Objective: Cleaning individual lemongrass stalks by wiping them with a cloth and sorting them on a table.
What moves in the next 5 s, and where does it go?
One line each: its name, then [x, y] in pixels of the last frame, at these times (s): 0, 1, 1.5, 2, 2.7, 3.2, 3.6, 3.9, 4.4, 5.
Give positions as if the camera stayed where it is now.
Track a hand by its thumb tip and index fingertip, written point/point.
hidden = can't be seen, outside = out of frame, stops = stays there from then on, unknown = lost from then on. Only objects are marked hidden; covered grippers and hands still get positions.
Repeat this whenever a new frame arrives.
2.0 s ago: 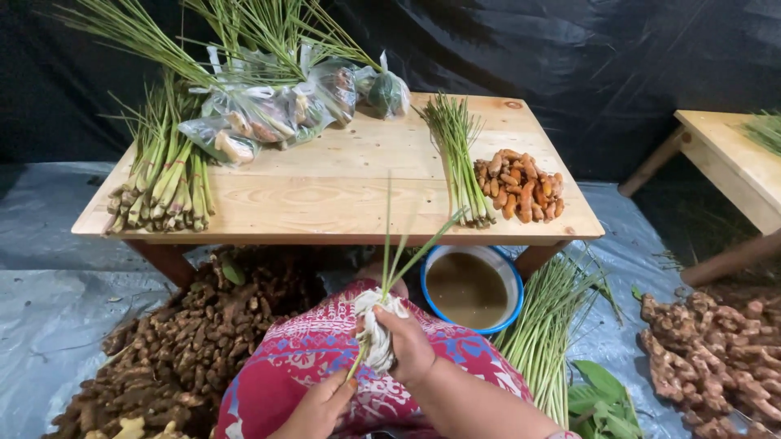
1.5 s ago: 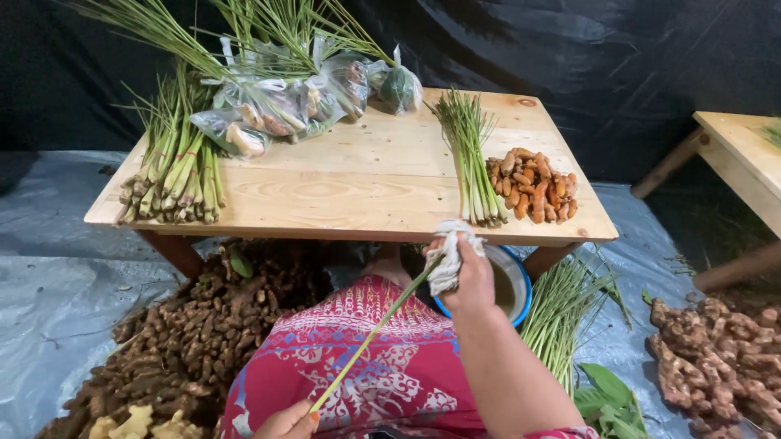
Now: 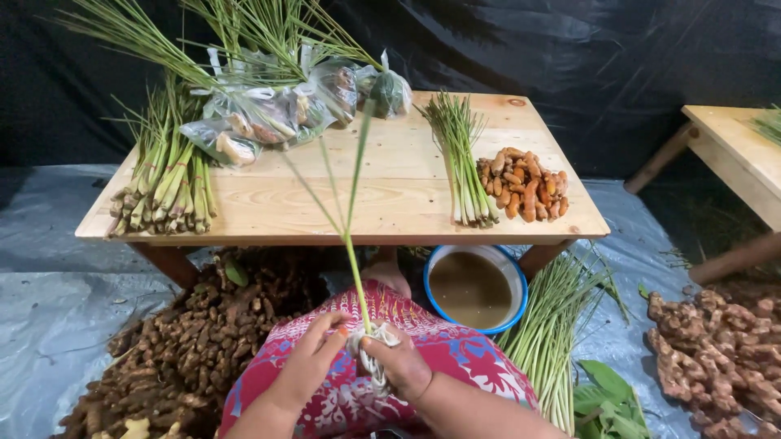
white cloth: [372, 348] [373, 385] [375, 385] [399, 331] [389, 337] [423, 309] [436, 299] [367, 369] [401, 292] [366, 350]
three-leaved lemongrass stalk: [347, 239] [295, 249] [291, 239] [326, 242] [385, 306] [392, 325] [330, 334] [370, 320] [363, 330] [370, 299]
left hand: [344, 334]/[354, 322] [342, 309]/[351, 317] [333, 308]/[342, 314] [340, 320]/[351, 322] [353, 381]/[361, 382] [328, 421]/[333, 422] [308, 407]/[319, 416] [340, 392]/[354, 386] [306, 424]/[315, 433] [349, 378]/[363, 371]
right hand: [365, 344]/[360, 333] [364, 361]/[355, 355] [364, 367]/[358, 369] [404, 310]/[390, 298] [394, 313]/[376, 316] [429, 284]/[415, 284] [452, 276]/[436, 261] [365, 340]/[351, 331] [406, 262]/[393, 256] [364, 325]/[355, 314]

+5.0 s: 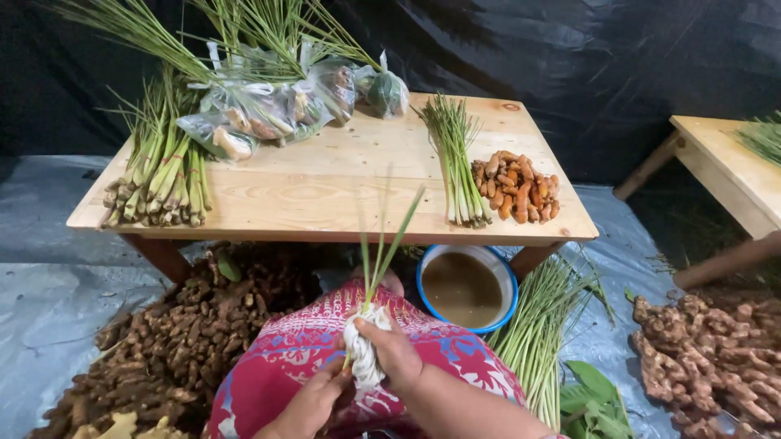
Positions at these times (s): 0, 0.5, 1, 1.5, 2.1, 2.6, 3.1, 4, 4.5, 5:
white cloth: [364, 349] [367, 363] [386, 373] [401, 354] [405, 375] [403, 365] [406, 361] [468, 344] hidden hidden
three-leaved lemongrass stalk: [369, 299] [392, 248] [340, 233] [352, 202] [417, 144] [460, 144] [456, 164] stops
left hand: [346, 377]/[360, 371] [357, 371]/[367, 364] [366, 297]/[383, 304] [386, 297]/[393, 302] [425, 222]/[424, 207] [463, 196]/[465, 196] [457, 192]/[454, 190] [412, 291]/[417, 287] [332, 334]/[344, 328] [335, 342]/[349, 339]
right hand: [363, 324]/[353, 313] [363, 345]/[359, 332] [376, 360]/[367, 344] [394, 341]/[385, 333] [396, 351]/[392, 354] [396, 354]/[388, 346] [399, 346]/[390, 348] [476, 311]/[462, 317] [540, 371]/[552, 376] [544, 387]/[557, 388]

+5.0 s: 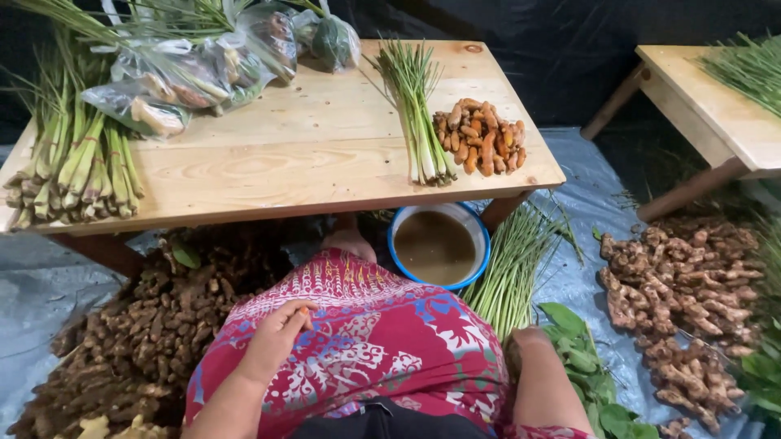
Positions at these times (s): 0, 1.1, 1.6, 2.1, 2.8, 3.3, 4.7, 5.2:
white cloth: hidden hidden hidden [529, 361] [542, 364] [554, 367] [527, 355] [561, 348]
right hand: [516, 334]/[528, 333] [514, 357]/[520, 348] [502, 336]/[511, 341] [525, 322]/[531, 321] [503, 331]/[512, 341] [546, 340]/[548, 344] [524, 324]/[527, 322] [525, 324]/[530, 320]

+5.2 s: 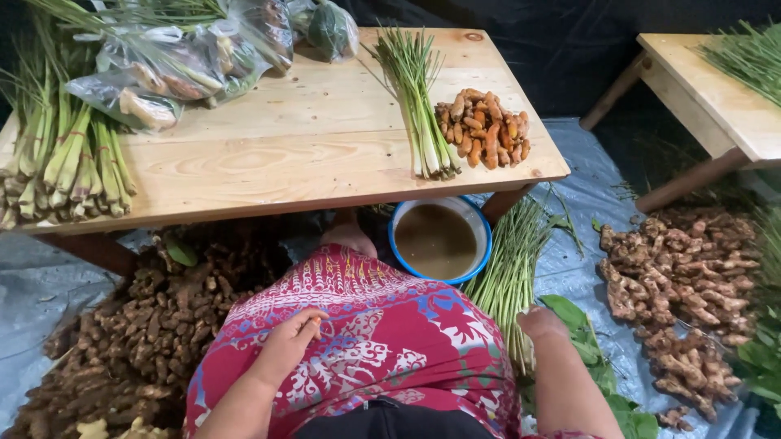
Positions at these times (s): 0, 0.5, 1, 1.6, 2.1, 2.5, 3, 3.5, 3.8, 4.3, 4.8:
white cloth: [562, 343] [614, 335] [386, 340] [335, 314] [361, 266] [440, 185] [329, 260] [332, 256] [293, 313] [430, 201] [334, 271]
slender lemongrass stalk: hidden [638, 250] [370, 282] [345, 275] [344, 289] [310, 304] [263, 284] [275, 287] [293, 281] [266, 298] [322, 285]
left hand: [315, 324]/[329, 317] [317, 328]/[330, 319] [370, 305]/[384, 303] [336, 326]/[351, 314] [317, 360]/[328, 358] [274, 390]/[284, 392] [260, 352]/[281, 344] [271, 345]/[294, 342] [284, 344]/[301, 341] [260, 364]/[275, 370] [302, 363]/[314, 367]
right hand: [525, 318]/[530, 315] [608, 295]/[614, 292] [372, 339]/[371, 329] [333, 305]/[327, 292] [364, 248]/[345, 256] [454, 152]/[439, 155] [331, 263]/[327, 227] [330, 245]/[320, 230] [291, 298]/[278, 294] [441, 182]/[426, 170] [330, 246]/[313, 249]

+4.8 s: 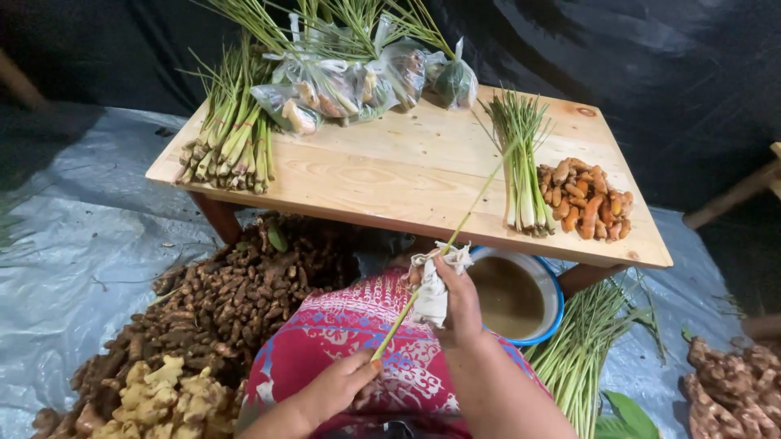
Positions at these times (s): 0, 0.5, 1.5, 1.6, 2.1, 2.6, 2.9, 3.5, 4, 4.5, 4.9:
white cloth: [432, 285] [401, 336] [402, 359] [410, 365] [421, 374] [409, 334] [420, 348] [421, 310] [408, 322] [436, 299] [486, 279]
slender lemongrass stalk: [414, 296] [409, 254] [349, 213] [349, 213] [331, 223] [311, 221] [310, 219] [309, 210] [433, 233] [443, 250] [433, 315]
left hand: [375, 361]/[384, 369] [361, 330]/[367, 329] [383, 299]/[395, 282] [379, 297]/[392, 287] [345, 284]/[355, 277] [384, 308]/[393, 303] [389, 306]/[398, 307] [376, 295]/[384, 301] [394, 329]/[403, 321] [397, 351]/[402, 358] [358, 403]/[359, 417]
right hand: [434, 263]/[418, 261] [398, 317]/[386, 318] [397, 343]/[391, 333] [402, 344]/[394, 342] [412, 353]/[396, 369] [402, 347]/[394, 329] [419, 321]/[401, 327] [411, 309]/[424, 279] [397, 312]/[393, 304] [442, 279]/[428, 259] [498, 247]/[489, 245]

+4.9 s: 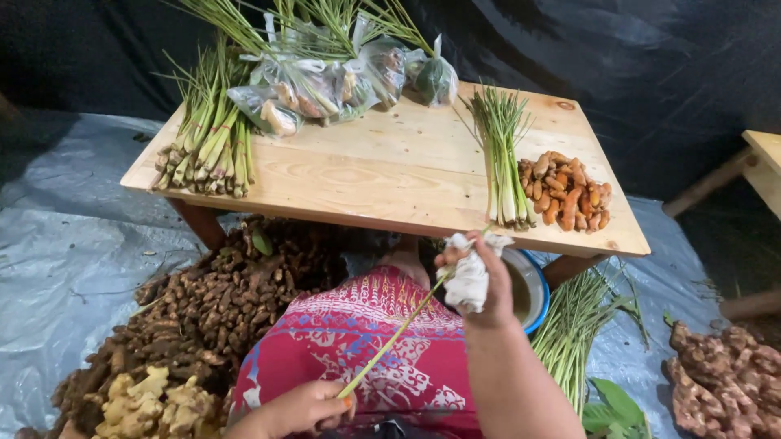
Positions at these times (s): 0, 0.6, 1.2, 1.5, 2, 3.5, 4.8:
white cloth: [469, 272] [384, 363] [471, 303] [542, 234] [530, 217] [570, 404] [564, 387]
slender lemongrass stalk: [417, 310] [309, 192] [467, 165] [535, 137] [515, 156] stops
left hand: [347, 401]/[349, 415] [365, 287]/[368, 286] [408, 304]/[415, 280] [379, 316]/[384, 301] [373, 317]/[383, 305] [383, 331]/[393, 336] [424, 355]/[437, 352]
right hand: [480, 241]/[471, 239] [378, 350]/[370, 320] [476, 276]/[472, 278] [547, 215]/[563, 215] [535, 205]/[543, 212] [583, 377]/[586, 372] [567, 350]/[563, 347]

